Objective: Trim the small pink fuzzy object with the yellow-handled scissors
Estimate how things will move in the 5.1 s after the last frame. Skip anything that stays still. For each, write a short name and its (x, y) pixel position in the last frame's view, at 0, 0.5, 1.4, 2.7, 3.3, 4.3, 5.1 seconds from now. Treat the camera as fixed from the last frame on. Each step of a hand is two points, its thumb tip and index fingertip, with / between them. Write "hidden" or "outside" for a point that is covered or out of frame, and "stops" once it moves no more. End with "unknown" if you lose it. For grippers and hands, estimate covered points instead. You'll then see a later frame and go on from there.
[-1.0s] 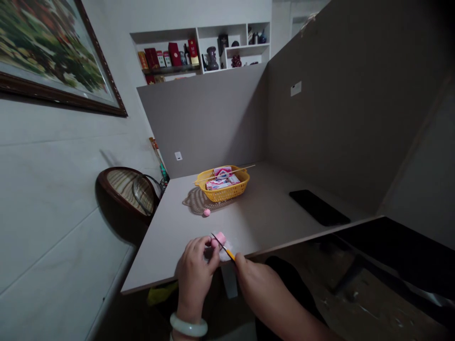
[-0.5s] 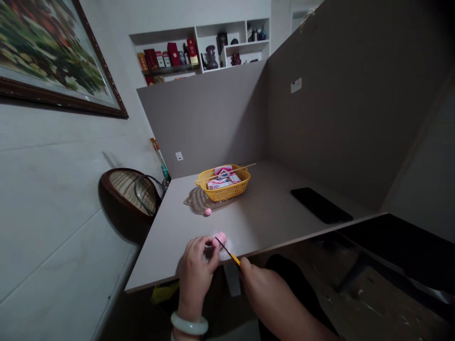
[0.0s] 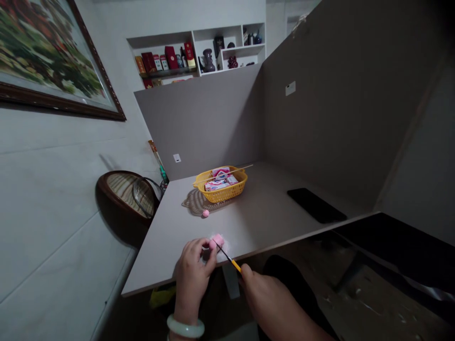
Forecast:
yellow-handled scissors: (232, 260) (232, 261) (230, 257) (230, 256) (221, 248) (228, 257) (221, 249)
right hand: (249, 282)/(242, 284) (249, 279)/(241, 283) (249, 277)/(240, 280) (247, 276)/(241, 280) (243, 270)/(235, 270) (250, 276)/(239, 278) (244, 271)/(234, 272)

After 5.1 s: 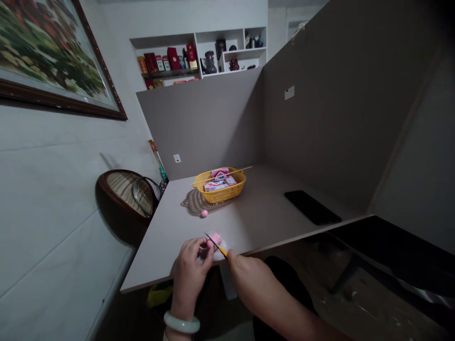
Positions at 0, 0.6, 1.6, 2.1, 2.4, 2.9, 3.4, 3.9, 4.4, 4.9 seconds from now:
yellow-handled scissors: (220, 248) (231, 257) (236, 263) (230, 258) (234, 266) (224, 254) (234, 265) stops
right hand: (242, 270)/(232, 270) (248, 275)/(240, 280) (253, 283)/(247, 288) (252, 280)/(241, 281) (254, 287)/(243, 289) (243, 277)/(233, 275) (254, 288)/(247, 294) (250, 285)/(245, 293) (252, 285)/(243, 289) (256, 288)/(247, 291)

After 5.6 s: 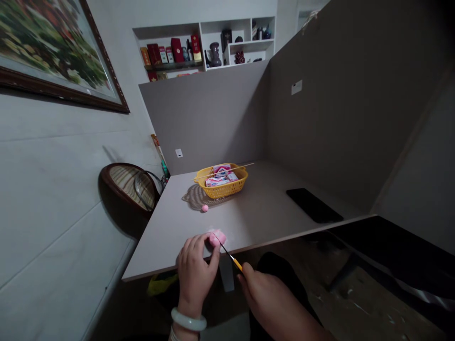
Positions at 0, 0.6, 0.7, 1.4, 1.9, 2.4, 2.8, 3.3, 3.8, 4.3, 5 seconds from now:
yellow-handled scissors: (233, 260) (226, 249) (226, 250) (225, 249) (227, 249) (230, 254) (233, 256) (233, 257) (226, 246) (224, 246) (233, 257)
right hand: (242, 273)/(242, 286) (239, 267)/(236, 274) (236, 265)/(233, 271) (239, 268)/(236, 274) (236, 264)/(233, 270) (242, 271)/(237, 279) (245, 273)/(241, 281) (245, 273)/(242, 281) (242, 265)/(237, 269) (239, 265)/(231, 267) (246, 274)/(241, 281)

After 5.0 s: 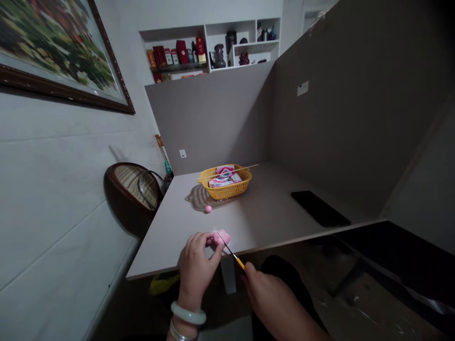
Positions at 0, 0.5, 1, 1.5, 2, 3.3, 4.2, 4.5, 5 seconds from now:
yellow-handled scissors: (236, 259) (235, 254) (227, 247) stops
right hand: (249, 276)/(244, 283) (247, 273)/(243, 279) (240, 266)/(235, 269) (243, 266)/(237, 269) stops

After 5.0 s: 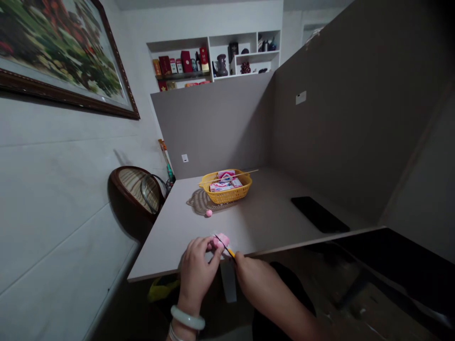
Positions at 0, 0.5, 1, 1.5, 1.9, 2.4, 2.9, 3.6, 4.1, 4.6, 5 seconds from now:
yellow-handled scissors: (228, 250) (227, 250) (234, 258) (232, 258) (229, 254) (233, 260) (236, 263) (228, 255) (233, 262) (230, 250) (230, 252)
right hand: (245, 269)/(240, 273) (244, 268)/(238, 272) (250, 278)/(243, 283) (248, 279)/(241, 283) (247, 276)/(239, 279) (247, 279)/(241, 283) (248, 282)/(243, 287) (246, 277)/(238, 280) (247, 283)/(240, 287) (241, 270)/(237, 274) (240, 270)/(235, 275)

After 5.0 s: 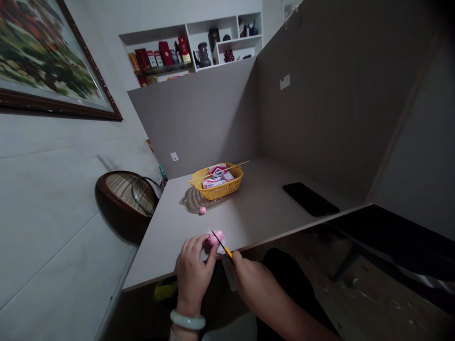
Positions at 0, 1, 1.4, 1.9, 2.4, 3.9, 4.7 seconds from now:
yellow-handled scissors: (225, 248) (233, 254) (228, 249) (225, 245) (228, 251) (222, 246) (226, 251)
right hand: (236, 265)/(232, 270) (243, 271)/(243, 281) (239, 264)/(236, 274) (239, 264)/(232, 267) (243, 268)/(236, 272) (237, 263)/(232, 268) (242, 267)/(235, 271)

